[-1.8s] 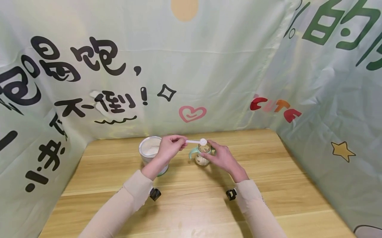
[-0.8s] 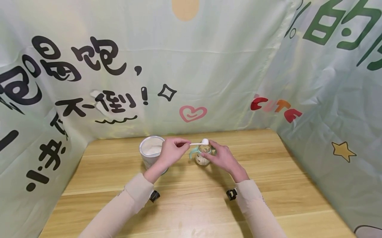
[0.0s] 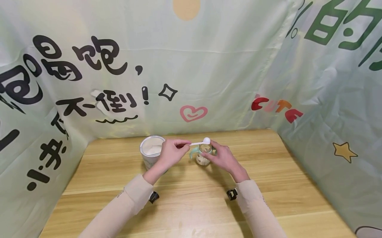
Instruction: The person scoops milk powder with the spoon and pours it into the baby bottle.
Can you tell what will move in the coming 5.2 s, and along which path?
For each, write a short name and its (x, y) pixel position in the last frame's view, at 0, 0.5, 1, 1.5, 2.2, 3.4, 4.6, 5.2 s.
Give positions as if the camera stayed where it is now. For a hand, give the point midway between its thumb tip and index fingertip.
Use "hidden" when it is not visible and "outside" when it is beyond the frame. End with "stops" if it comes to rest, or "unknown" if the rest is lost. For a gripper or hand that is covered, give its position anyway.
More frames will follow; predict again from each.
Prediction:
white plastic measuring spoon: (200, 143) (198, 140) (197, 139) (189, 135) (170, 134) (145, 140) (148, 146) (150, 149)
left hand: (193, 145) (191, 142) (191, 140) (181, 133) (161, 129) (133, 135) (148, 146) (150, 149)
right hand: (208, 147) (208, 147) (208, 147) (207, 146) (196, 142) (169, 145) (164, 146) (163, 146)

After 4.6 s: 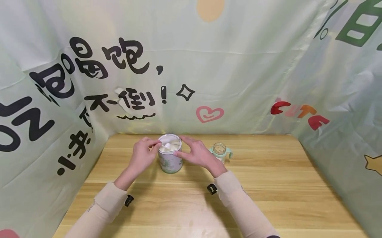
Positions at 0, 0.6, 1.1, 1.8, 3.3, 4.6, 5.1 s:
left hand: (163, 144) (166, 147) (166, 148) (168, 147) (152, 135) (151, 135) (155, 132)

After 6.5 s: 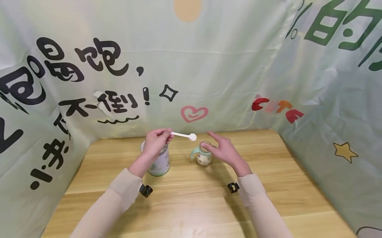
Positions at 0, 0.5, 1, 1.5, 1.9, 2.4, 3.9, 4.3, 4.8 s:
white plastic measuring spoon: (184, 136) (192, 135) (196, 137) (197, 140) (199, 141) (199, 142) (196, 139) (192, 136) (181, 134)
left hand: (175, 130) (183, 130) (187, 132) (190, 135) (192, 139) (193, 142) (188, 136) (182, 132) (170, 130)
right hand: (207, 138) (211, 142) (211, 149) stops

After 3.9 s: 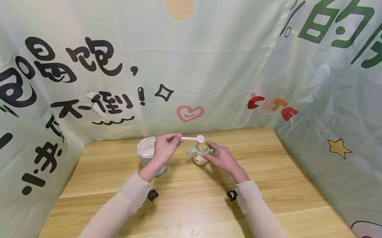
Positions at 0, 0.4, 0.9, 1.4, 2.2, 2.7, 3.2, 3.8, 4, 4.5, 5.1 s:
white plastic measuring spoon: (193, 139) (188, 136) (177, 134) (163, 134) (147, 139) (141, 143) (144, 145) (144, 148) (145, 149) stops
left hand: (184, 135) (178, 132) (166, 130) (152, 131) (135, 136) (130, 139) (135, 145) (144, 149) stops
right hand: (208, 149) (208, 149) (206, 146) (198, 142) (176, 143) (166, 144) (162, 146) stops

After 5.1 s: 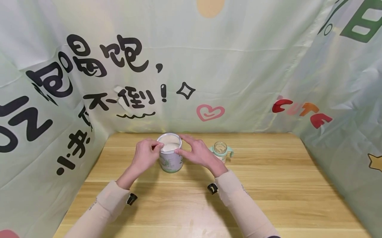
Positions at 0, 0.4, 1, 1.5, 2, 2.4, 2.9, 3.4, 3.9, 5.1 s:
white plastic measuring spoon: (165, 147) (160, 144) (163, 142) (159, 140) (164, 137) (171, 135) (185, 133) (199, 134) (209, 138) (215, 145)
left hand: (165, 146) (161, 139) (154, 134) (149, 134) (153, 133) (161, 131) (174, 129) (189, 129) (201, 134) (209, 147)
right hand: (179, 143) (179, 144) (179, 144) (180, 143) (184, 142) (191, 140) (206, 139) (215, 140) (221, 144) (224, 148)

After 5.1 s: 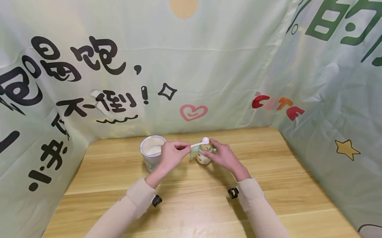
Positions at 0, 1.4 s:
white plastic measuring spoon: (199, 143) (152, 131)
left hand: (193, 147) (140, 125)

